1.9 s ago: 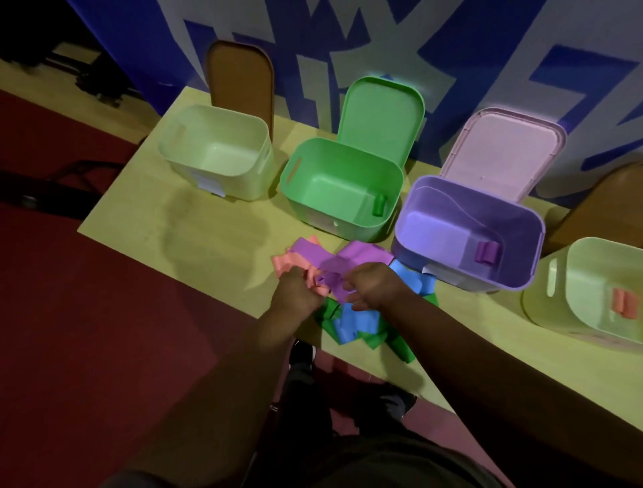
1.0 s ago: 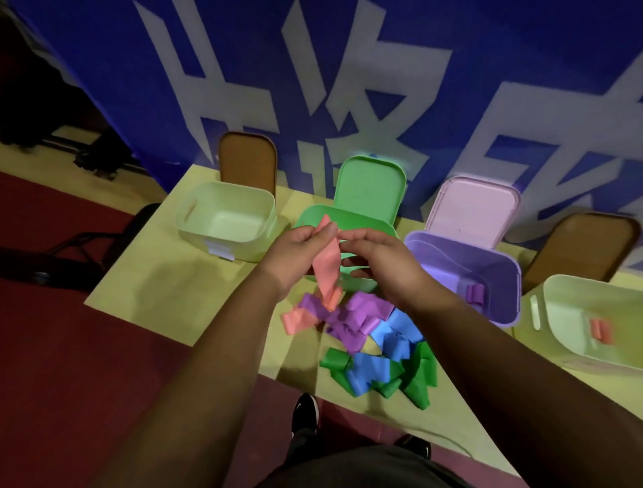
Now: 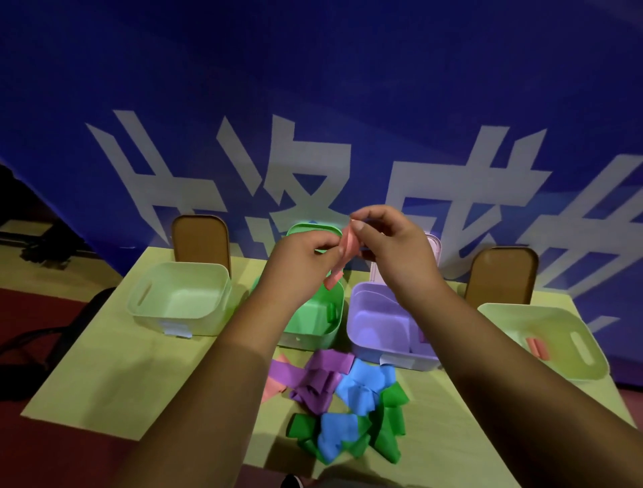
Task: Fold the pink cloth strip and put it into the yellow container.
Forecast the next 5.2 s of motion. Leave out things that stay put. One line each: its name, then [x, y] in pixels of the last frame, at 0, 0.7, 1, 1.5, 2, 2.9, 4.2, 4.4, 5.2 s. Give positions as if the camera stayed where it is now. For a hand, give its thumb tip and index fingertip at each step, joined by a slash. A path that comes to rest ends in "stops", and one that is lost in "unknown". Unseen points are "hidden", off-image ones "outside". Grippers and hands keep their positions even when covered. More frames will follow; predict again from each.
pink cloth strip: [344, 254] [377, 260] [360, 244] [366, 244] [391, 242] [353, 303] [391, 273] [406, 289] [460, 291]
left hand: [343, 243]/[349, 252] [357, 237]/[362, 232] [337, 227]/[337, 224] [333, 209]/[335, 203] [365, 256]/[339, 261] [308, 267]/[319, 256] [396, 237]/[413, 229] [409, 235]/[419, 225] [440, 238]/[454, 226]
right hand: [359, 223]/[355, 218] [378, 227]/[371, 230] [389, 213]/[378, 224] [398, 205]/[390, 215] [411, 223]/[402, 233] [348, 253]/[341, 262] [395, 269]/[386, 253] [401, 263]/[398, 270] [459, 243]/[452, 240]

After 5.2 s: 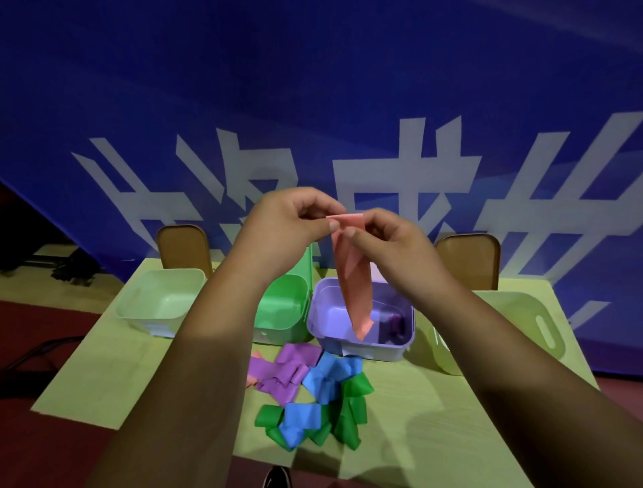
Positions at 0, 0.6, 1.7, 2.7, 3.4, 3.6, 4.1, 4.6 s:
pink cloth strip: [354, 272] [312, 244] [271, 250] [263, 263] [261, 265] [254, 265] [249, 261] [244, 254]
left hand: [333, 225]/[342, 213] [301, 205]/[299, 193] [265, 198]/[269, 194] [259, 222]/[255, 204] [250, 221]/[243, 201] [247, 219]/[246, 203] [229, 196]/[237, 205] [233, 207]/[237, 201]
right hand: [350, 228]/[344, 226] [318, 198]/[313, 196] [282, 200]/[279, 198] [275, 216]/[273, 211] [269, 215]/[261, 213] [266, 211]/[259, 207] [254, 201]/[249, 210] [253, 203]/[243, 201]

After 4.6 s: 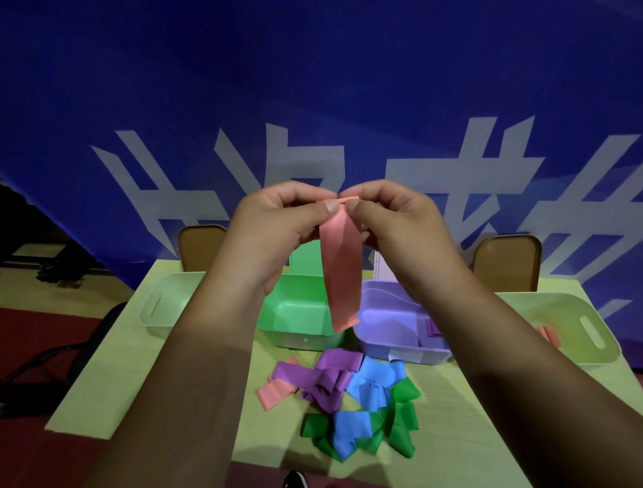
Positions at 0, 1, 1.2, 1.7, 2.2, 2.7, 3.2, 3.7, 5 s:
pink cloth strip: [342, 262] [324, 248] [323, 251] [328, 249] [325, 253] [321, 255] [329, 261] [333, 242] [341, 278]
left hand: [331, 209]/[332, 203] [311, 206]/[308, 186] [311, 208]/[306, 187] [313, 203]/[313, 196] [304, 206]/[306, 196] [303, 205]/[305, 194] [317, 212]/[312, 197] [323, 205]/[320, 191] [322, 222]/[319, 209]
right hand: [354, 206]/[343, 203] [329, 197]/[325, 194] [330, 193]/[324, 193] [334, 195]/[327, 192] [330, 195]/[325, 192] [331, 201]/[323, 198] [330, 203]/[328, 198] [339, 198]/[337, 195] [350, 212]/[348, 216]

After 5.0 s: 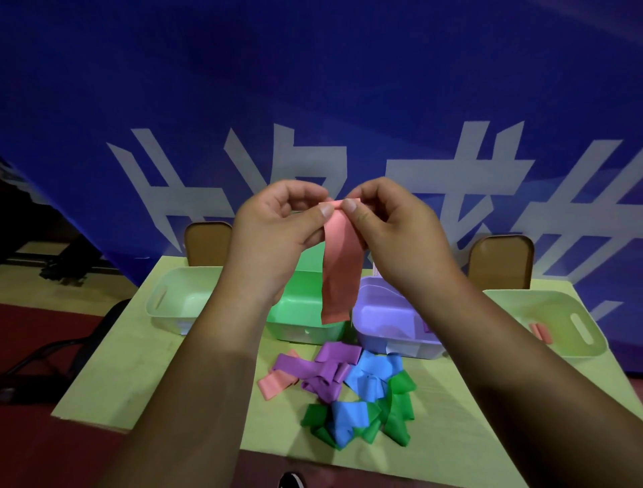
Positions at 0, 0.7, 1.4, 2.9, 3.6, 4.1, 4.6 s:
pink cloth strip: [343, 260] [348, 267] [331, 261] [342, 222] [344, 211] [345, 209] [345, 220]
left hand: [326, 209]/[323, 197] [338, 228]/[332, 204] [325, 220]/[324, 199] [332, 191]/[324, 171] [332, 176]/[331, 165] [340, 173]/[335, 159] [344, 193]/[341, 169]
right hand: [351, 200]/[350, 204] [356, 209]/[356, 209] [349, 208]/[346, 213] [349, 184]/[347, 179] [356, 177]/[355, 166] [360, 174]/[358, 163] [366, 191]/[363, 177]

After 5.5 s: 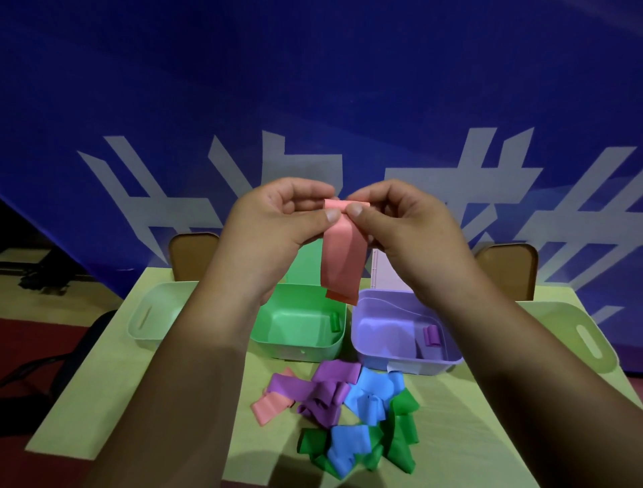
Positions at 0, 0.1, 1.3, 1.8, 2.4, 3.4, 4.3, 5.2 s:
pink cloth strip: [345, 251] [342, 252] [339, 233] [345, 232] [346, 229] [348, 210] [374, 216] [389, 218]
left hand: [332, 217]/[329, 192] [328, 217]/[326, 194] [325, 209]/[323, 191] [329, 203]/[323, 186] [330, 203]/[324, 185] [334, 189]/[330, 170] [359, 189]/[357, 182] [374, 204]/[375, 185]
right hand: [353, 207]/[351, 206] [347, 211]/[349, 206] [343, 206]/[344, 191] [347, 197]/[347, 186] [351, 196]/[351, 187] [354, 181]/[356, 169] [384, 190]/[383, 173] [399, 191]/[398, 181]

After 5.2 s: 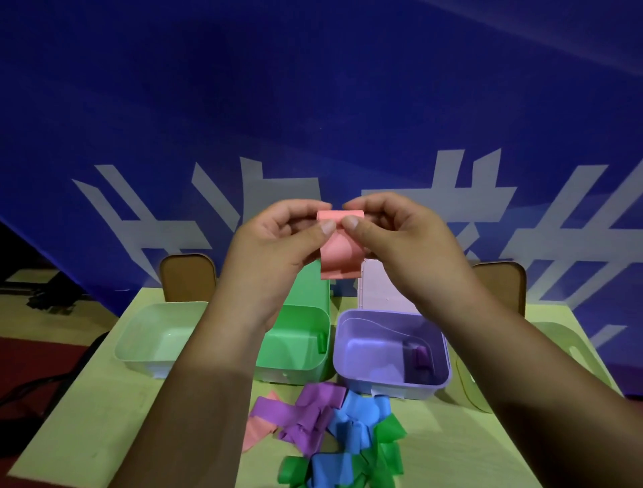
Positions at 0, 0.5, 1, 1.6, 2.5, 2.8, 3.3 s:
pink cloth strip: [341, 244] [340, 227] [334, 218] [343, 228] [404, 274] [381, 290] [421, 309]
left hand: [325, 230]/[326, 212] [320, 216]/[319, 201] [319, 212]/[319, 202] [329, 231]/[330, 216] [399, 282]/[399, 267] [378, 296]/[379, 282] [419, 309]/[415, 299]
right hand: [348, 217]/[348, 207] [346, 208]/[348, 196] [340, 209]/[340, 197] [350, 233]/[349, 221] [408, 284]/[407, 268] [382, 305]/[385, 291] [423, 327]/[425, 309]

